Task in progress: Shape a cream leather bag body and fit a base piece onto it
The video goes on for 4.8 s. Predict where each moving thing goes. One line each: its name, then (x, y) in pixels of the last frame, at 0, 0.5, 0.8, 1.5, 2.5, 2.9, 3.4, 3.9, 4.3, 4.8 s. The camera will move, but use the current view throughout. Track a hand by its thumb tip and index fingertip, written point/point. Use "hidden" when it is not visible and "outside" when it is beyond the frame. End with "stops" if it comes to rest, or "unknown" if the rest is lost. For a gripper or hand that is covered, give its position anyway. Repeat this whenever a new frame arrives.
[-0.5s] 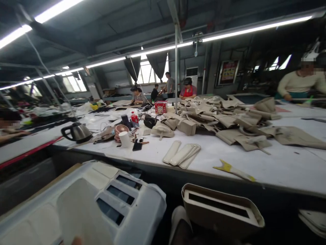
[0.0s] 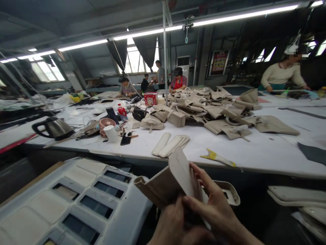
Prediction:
cream leather bag body: (176, 193) (192, 190) (194, 190) (191, 206) (201, 215) (200, 213) (203, 212) (204, 214) (206, 215) (208, 213)
cream oblong base piece: (184, 176) (209, 154) (205, 156) (205, 178) (200, 184) (201, 186) (202, 184) (203, 186) stops
left hand: (211, 232)/(197, 204) (175, 171)/(160, 149) (176, 166)/(172, 152) (168, 178)/(176, 179) (170, 177)/(177, 176) (169, 177)/(177, 176) (169, 176)/(177, 176) (169, 176)/(178, 175) stops
right hand: (185, 196)/(189, 164) (208, 171)/(217, 145) (204, 172)/(212, 149) (202, 186)/(193, 164) (191, 189)/(191, 186) (187, 192)/(181, 182) (180, 186)/(177, 186) (180, 189)/(174, 182) stops

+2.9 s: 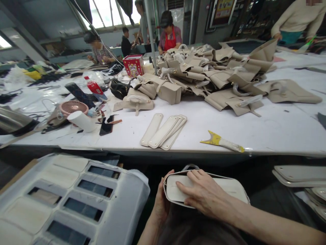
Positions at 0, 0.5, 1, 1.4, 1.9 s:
cream leather bag body: (199, 197) (202, 197) (203, 199) (205, 199) (207, 197)
right hand: (186, 199)/(178, 186) (176, 195)/(173, 193) (177, 197)/(169, 188) (177, 200)/(166, 189) (177, 197)/(169, 189)

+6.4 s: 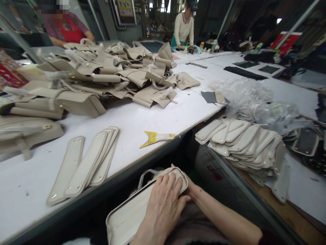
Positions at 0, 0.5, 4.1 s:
cream leather bag body: (143, 208) (142, 210) (152, 207)
cream oblong base piece: (144, 210) (143, 212) (151, 205)
left hand: (188, 196)/(183, 180) (187, 198)/(183, 182) (151, 195)/(158, 187)

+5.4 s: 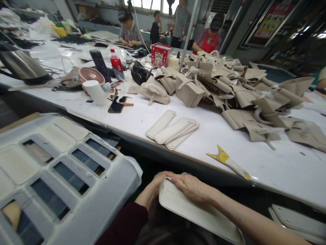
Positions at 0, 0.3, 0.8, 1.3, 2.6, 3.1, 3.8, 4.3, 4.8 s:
cream leather bag body: (199, 211) (201, 212) (201, 210) (202, 208) (201, 198) (201, 196) (202, 201) (200, 201) (203, 198)
cream oblong base piece: (199, 212) (201, 212) (201, 211) (202, 209) (198, 207) (198, 205) (199, 209) (199, 207) (202, 204)
left hand: (174, 171)/(174, 177) (165, 173)/(174, 178) (167, 182)/(175, 178) (170, 185)/(173, 179) (224, 230)/(218, 232) (223, 226)/(215, 231) (225, 227)/(218, 231) (212, 226)/(207, 227) (187, 209)/(184, 210)
right hand: (172, 179)/(164, 175) (179, 182)/(170, 174) (187, 186)/(178, 176) (185, 184)/(178, 173) unknown

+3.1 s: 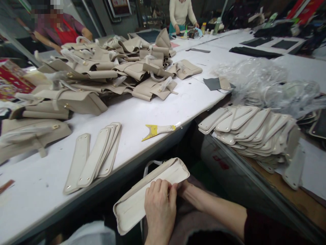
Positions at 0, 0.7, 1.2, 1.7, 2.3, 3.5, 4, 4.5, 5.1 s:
cream leather bag body: (149, 185) (150, 189) (149, 190) (149, 186) (150, 191) (160, 192) (159, 189) (162, 176) (158, 189)
cream oblong base piece: (150, 195) (152, 197) (151, 196) (151, 191) (152, 196) (159, 190) (159, 188) (163, 176) (159, 189)
yellow notched scraper tool: (158, 131) (158, 131) (158, 131) (158, 131) (158, 131) (158, 131) (158, 131) (158, 131) (169, 133)
left hand: (173, 185)/(171, 193) (174, 184)/(172, 192) (165, 197)/(165, 200) (142, 213)/(141, 216) (131, 220)/(109, 211) (194, 160)/(194, 160) (199, 158)/(195, 176) (196, 162)/(187, 174) (181, 175)/(192, 171)

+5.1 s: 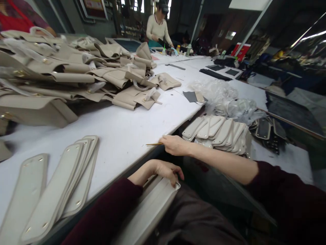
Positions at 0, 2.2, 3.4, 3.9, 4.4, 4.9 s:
cream leather bag body: (150, 211) (170, 181) (155, 209) (157, 210) (154, 213) (151, 213)
yellow notched scraper tool: (158, 144) (173, 183) (160, 162) (160, 167) (171, 166) (177, 163)
left hand: (174, 189)/(183, 181) (183, 172)/(179, 160) (168, 172)/(170, 177) (168, 173)/(170, 180) (168, 173)/(166, 185) (166, 174)/(157, 161)
right hand: (167, 147)/(160, 145) (181, 175)/(178, 186) (155, 165)/(155, 172) (162, 171)/(163, 179) (166, 171)/(172, 174) (169, 160)/(176, 166)

